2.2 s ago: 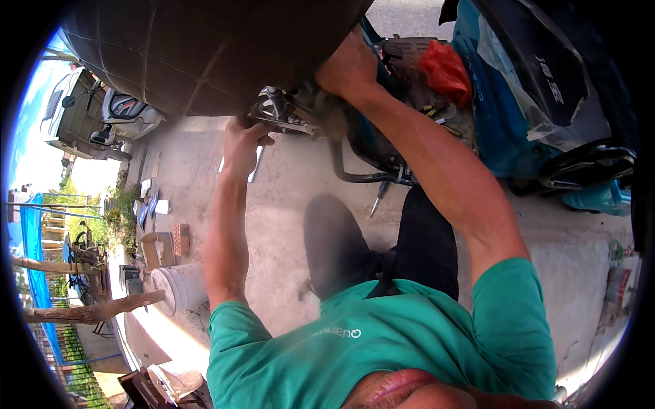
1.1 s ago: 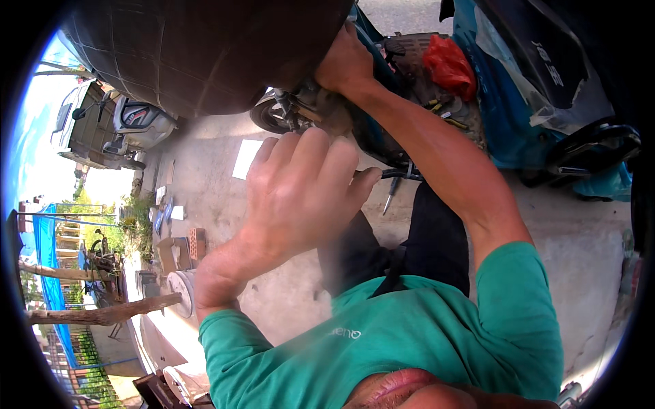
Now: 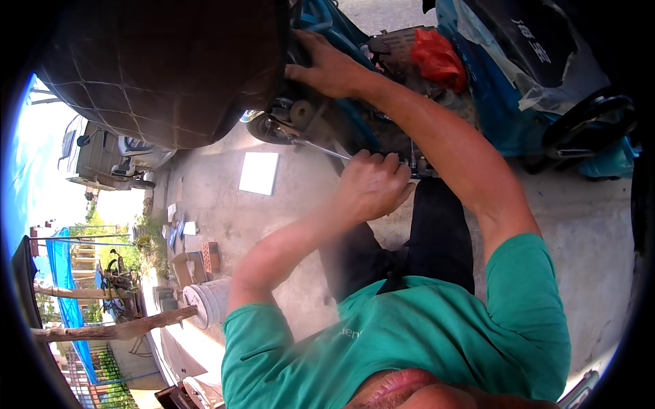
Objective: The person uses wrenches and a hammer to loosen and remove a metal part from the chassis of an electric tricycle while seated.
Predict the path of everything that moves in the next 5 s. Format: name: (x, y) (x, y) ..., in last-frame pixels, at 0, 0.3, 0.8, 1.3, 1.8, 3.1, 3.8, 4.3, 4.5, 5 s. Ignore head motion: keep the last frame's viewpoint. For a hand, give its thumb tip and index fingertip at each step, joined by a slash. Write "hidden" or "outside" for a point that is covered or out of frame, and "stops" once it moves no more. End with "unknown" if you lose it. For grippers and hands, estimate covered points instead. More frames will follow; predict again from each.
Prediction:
silver open-end wrench: (340, 155) (339, 156) (341, 154) (355, 154) (378, 170) (404, 205) (343, 132) (356, 139) (360, 138) (385, 145)
left hand: (405, 188)/(393, 182) (402, 189)/(390, 183) (395, 198)/(394, 183) (371, 221)/(368, 215) (335, 156)/(308, 143) (346, 126)/(313, 118) (350, 125)/(327, 117) (354, 128)/(330, 119) (358, 127)/(331, 116) (363, 140)/(350, 133)
right hand: (279, 75)/(289, 36) (302, 80)/(314, 42) (349, 163)/(348, 161) (364, 159)/(360, 171) (383, 184)/(382, 191) (404, 214)/(412, 224) (356, 137)/(364, 130) (356, 150)/(370, 150) (352, 150)/(358, 151) (386, 160)/(396, 159)

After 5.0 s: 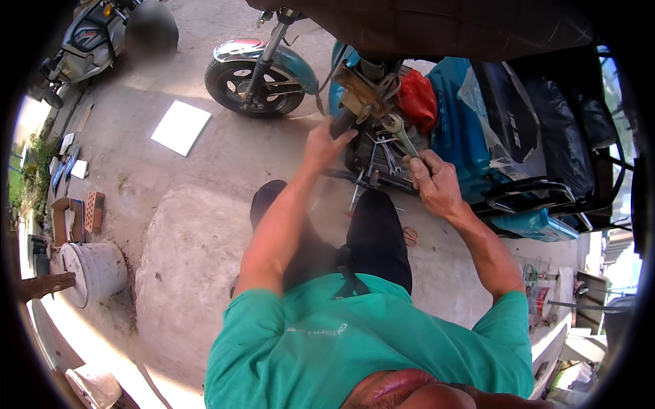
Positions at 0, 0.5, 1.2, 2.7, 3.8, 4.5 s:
silver open-end wrench: (408, 146) (412, 111) (402, 129) (403, 96) (368, 146) (411, 107)
right hand: (411, 159)/(407, 162) (434, 119)/(436, 120) (409, 139)/(410, 142) (416, 95)/(426, 98) (362, 157)/(360, 160) (427, 108)/(431, 114)

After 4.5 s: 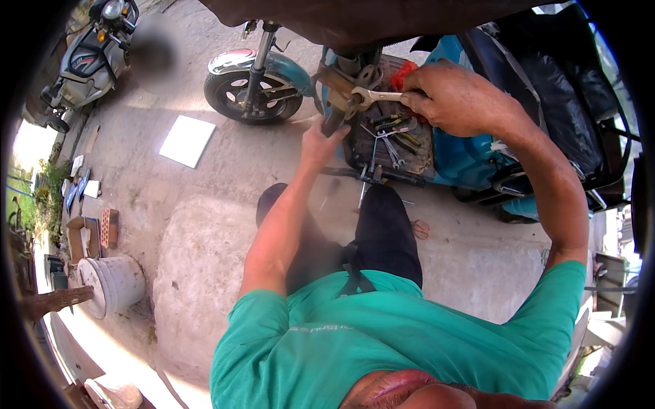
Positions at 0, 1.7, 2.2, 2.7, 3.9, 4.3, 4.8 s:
silver open-end wrench: (392, 96) (395, 104) (386, 111) (351, 125) (373, 89) (386, 115) (352, 126)
right hand: (408, 96)/(415, 101) (415, 110)/(416, 109) (400, 123)/(402, 113) (340, 136)/(338, 135) (393, 86)/(401, 86) (400, 124)/(401, 120) (344, 137)/(343, 136)

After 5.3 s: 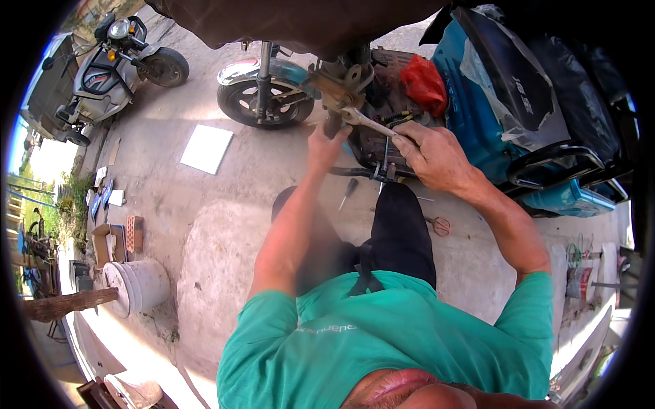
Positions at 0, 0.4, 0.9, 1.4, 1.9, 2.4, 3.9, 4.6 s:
silver open-end wrench: (381, 129) (386, 101) (372, 95) (375, 128) (366, 165) (367, 223) (377, 199) (319, 206)
left hand: (348, 127)/(335, 120) (351, 128)/(337, 123) (351, 128)/(337, 124) (353, 128)/(339, 124) (340, 130)/(333, 124) (326, 130)/(321, 134) (332, 131)/(325, 134) (310, 180)/(318, 178)
right hand: (400, 138)/(398, 134) (410, 104)/(411, 103) (388, 87)/(393, 86) (378, 143)/(376, 136) (369, 176)/(370, 178) (368, 235)/(369, 244) (388, 213)/(379, 207) (359, 199)/(358, 170)

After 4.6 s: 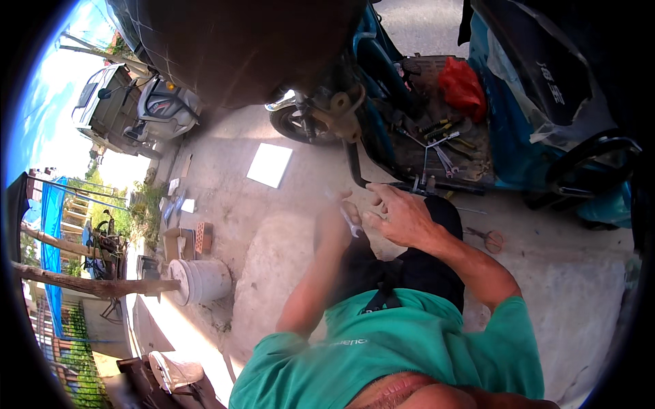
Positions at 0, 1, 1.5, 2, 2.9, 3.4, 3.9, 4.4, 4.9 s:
silver open-end wrench: (349, 221) (294, 143) (311, 142) (304, 147) (313, 128) (277, 105) (278, 131) (299, 153) (301, 143)
left hand: (339, 197)/(350, 195) (298, 145)/(293, 142) (318, 133)/(321, 128) (307, 116)/(317, 124) (323, 134)/(314, 126) (279, 81)/(273, 68) (282, 145)/(277, 159) (306, 168)/(320, 169) (304, 147)/(325, 151)
right hand: (371, 215)/(373, 188) (337, 79)/(355, 73) (338, 84)/(348, 77) (340, 74)/(354, 70) (340, 74)/(344, 75) (345, 79)/(357, 77) stops

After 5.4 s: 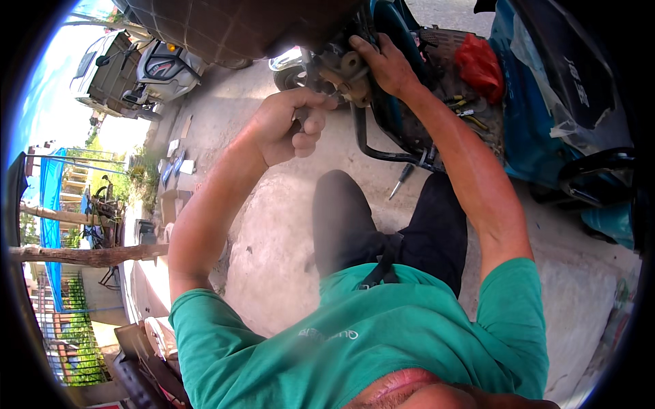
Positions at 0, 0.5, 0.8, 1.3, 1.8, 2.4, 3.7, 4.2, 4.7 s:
silver open-end wrench: (306, 97) (311, 94) (307, 95) (317, 105) (326, 107) (292, 65) (322, 104) (323, 97) (314, 97)
left hand: (314, 95)/(333, 104) (319, 98)/(334, 105) (316, 101)/(327, 110) (331, 119)/(335, 122) (336, 120)/(332, 114) (276, 59)/(276, 53) (340, 118)/(348, 122) (324, 106)/(319, 97) (313, 105)/(310, 102)

